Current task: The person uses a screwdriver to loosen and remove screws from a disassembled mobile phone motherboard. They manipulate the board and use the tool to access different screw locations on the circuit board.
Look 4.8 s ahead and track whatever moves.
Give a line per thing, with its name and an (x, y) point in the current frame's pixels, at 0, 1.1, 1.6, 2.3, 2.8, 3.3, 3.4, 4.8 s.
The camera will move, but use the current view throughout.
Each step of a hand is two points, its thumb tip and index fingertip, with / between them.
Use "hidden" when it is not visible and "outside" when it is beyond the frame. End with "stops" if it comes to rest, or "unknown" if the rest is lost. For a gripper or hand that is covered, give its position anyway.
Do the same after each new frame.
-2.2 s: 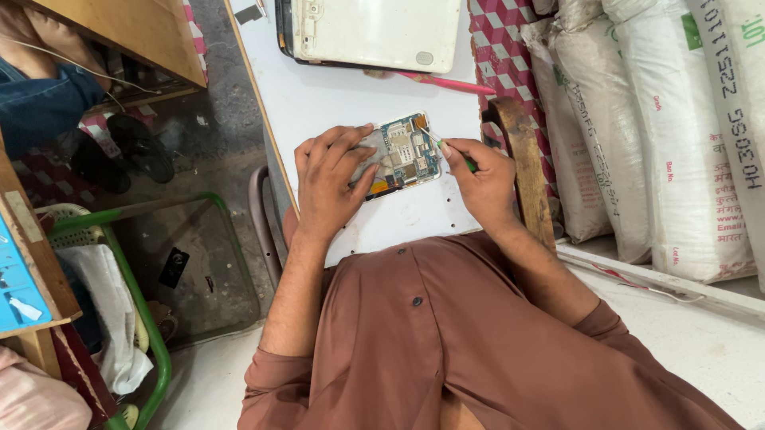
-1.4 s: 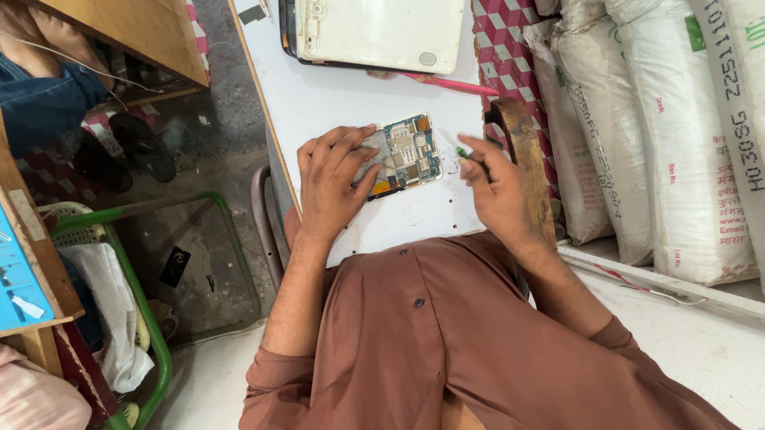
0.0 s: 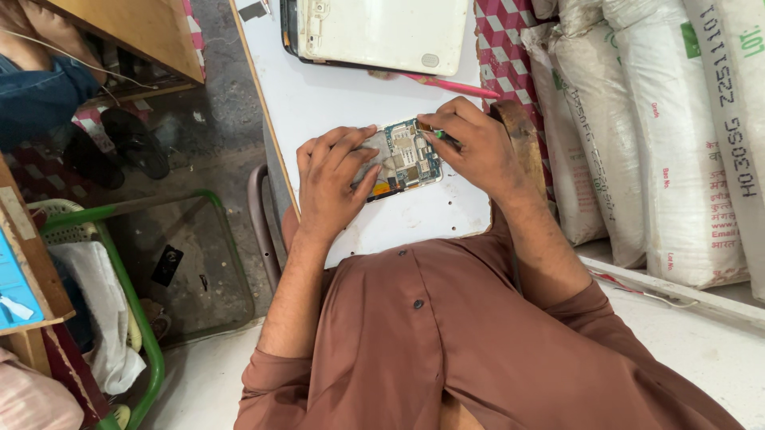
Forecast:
green and black screwdriver: (445, 136) (460, 125) (467, 113) (463, 109) (461, 113) (461, 116) (462, 114) (468, 123)
right hand: (426, 141)/(421, 118) (429, 137)/(432, 116) (439, 130)/(435, 118) (437, 120)/(441, 122) (438, 130)/(438, 126) (440, 134)/(441, 129) stops

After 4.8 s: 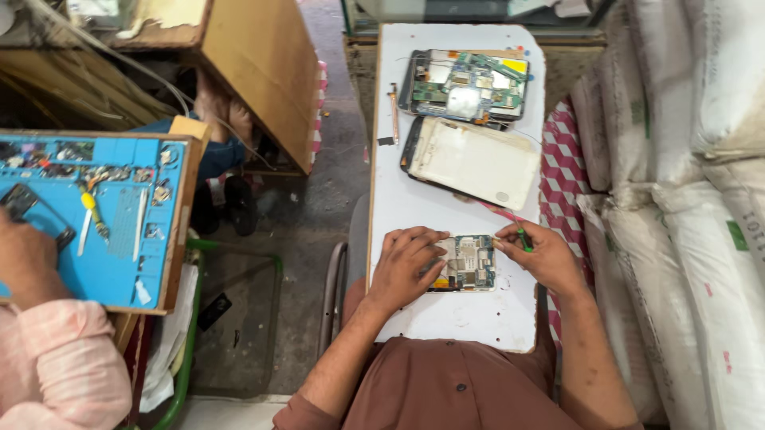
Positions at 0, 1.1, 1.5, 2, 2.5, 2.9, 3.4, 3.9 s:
green and black screwdriver: (524, 239) (529, 242) (543, 263) (551, 281) (527, 286) (521, 283) (517, 282) (511, 281)
right hand: (497, 245)/(498, 238) (509, 240)/(512, 229) (547, 253)/(551, 227) (547, 280)/(521, 260) (516, 268)/(505, 253) (509, 268)/(502, 251) (502, 266)/(499, 249) (496, 265)/(493, 250)

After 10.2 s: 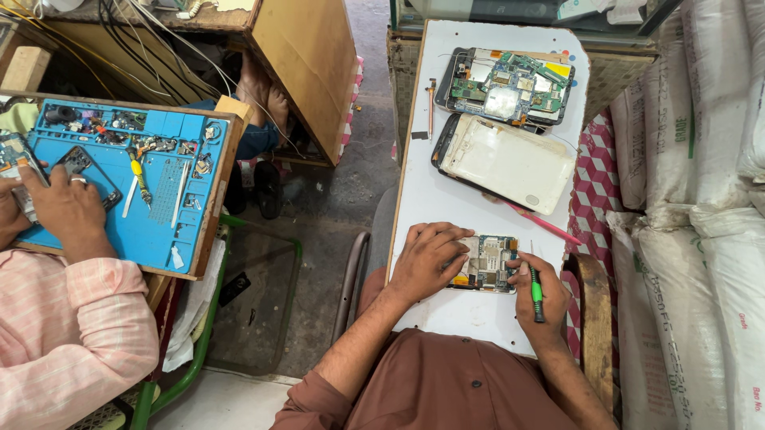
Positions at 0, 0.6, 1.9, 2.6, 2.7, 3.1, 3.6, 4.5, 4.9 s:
green and black screwdriver: (537, 285) (545, 288) (560, 300) (548, 276) (546, 270) (547, 261) (518, 263) (530, 282) (533, 281)
disassembled phone with exposed motherboard: (475, 262) (475, 262) (478, 248) (477, 238) (475, 237) (476, 240) (472, 254) (481, 255) (479, 256)
left hand: (464, 258)/(463, 254) (464, 259)/(465, 254) (471, 251)/(467, 237) (462, 237)/(457, 227) (457, 241)/(453, 230) (459, 261)/(454, 242) (463, 279)/(455, 251) (463, 246)/(460, 212) (462, 246)/(460, 213)
right hand: (521, 267)/(519, 254) (530, 270)/(528, 252) (543, 284)/(542, 270) (521, 271)/(532, 250) (520, 264)/(531, 244) (520, 255)/(531, 237) (494, 263)/(502, 240) (518, 273)/(520, 259) (521, 270)/(523, 259)

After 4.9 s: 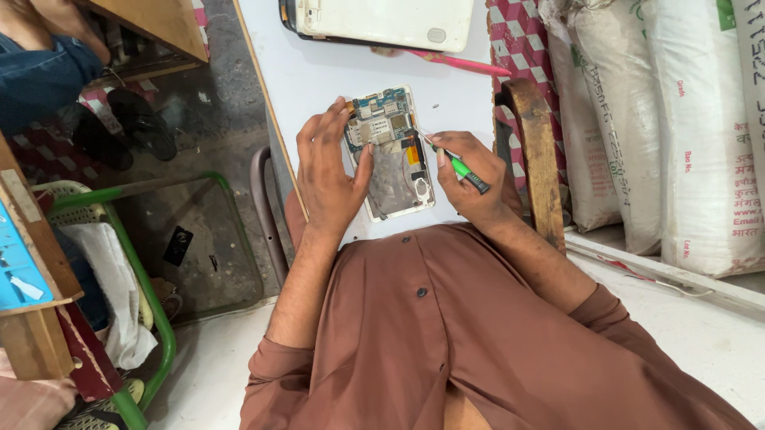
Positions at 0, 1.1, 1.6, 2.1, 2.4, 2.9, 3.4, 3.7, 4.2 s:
green and black screwdriver: (455, 164) (459, 159) (455, 159) (454, 160) (463, 158) (460, 161) (456, 165) (445, 177) (439, 184)
left hand: (367, 147)/(344, 109) (365, 148)/(350, 118) stops
right hand: (439, 155)/(437, 140) (441, 150)/(436, 136) (437, 150)/(433, 134) (435, 153)/(430, 135) (443, 149)/(437, 137) (443, 150)/(437, 141) (439, 156)/(433, 139) (431, 164)/(427, 147) (426, 167)/(423, 152)

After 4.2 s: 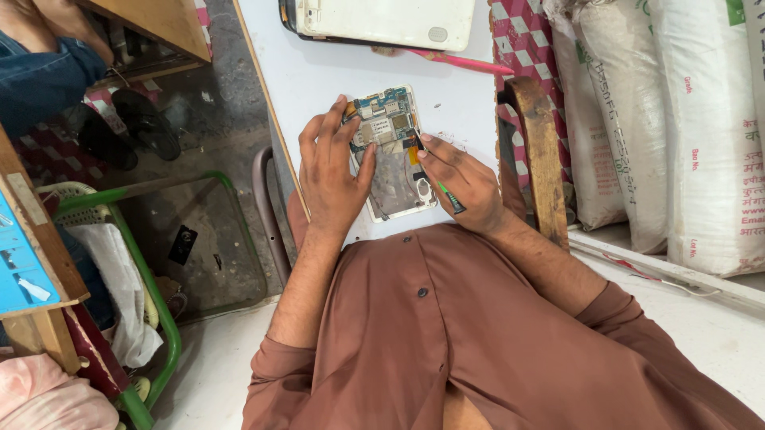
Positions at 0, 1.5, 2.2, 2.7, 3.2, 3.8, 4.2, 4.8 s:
green and black screwdriver: (440, 184) (474, 145) (443, 145) stops
left hand: (369, 148)/(355, 121) (367, 148)/(357, 126) (406, 160)/(402, 135) (407, 158)/(399, 145) stops
right hand: (426, 168)/(423, 152) (450, 141)/(448, 117) (416, 145)/(413, 128) (414, 146)/(413, 130) (414, 154)/(408, 136) stops

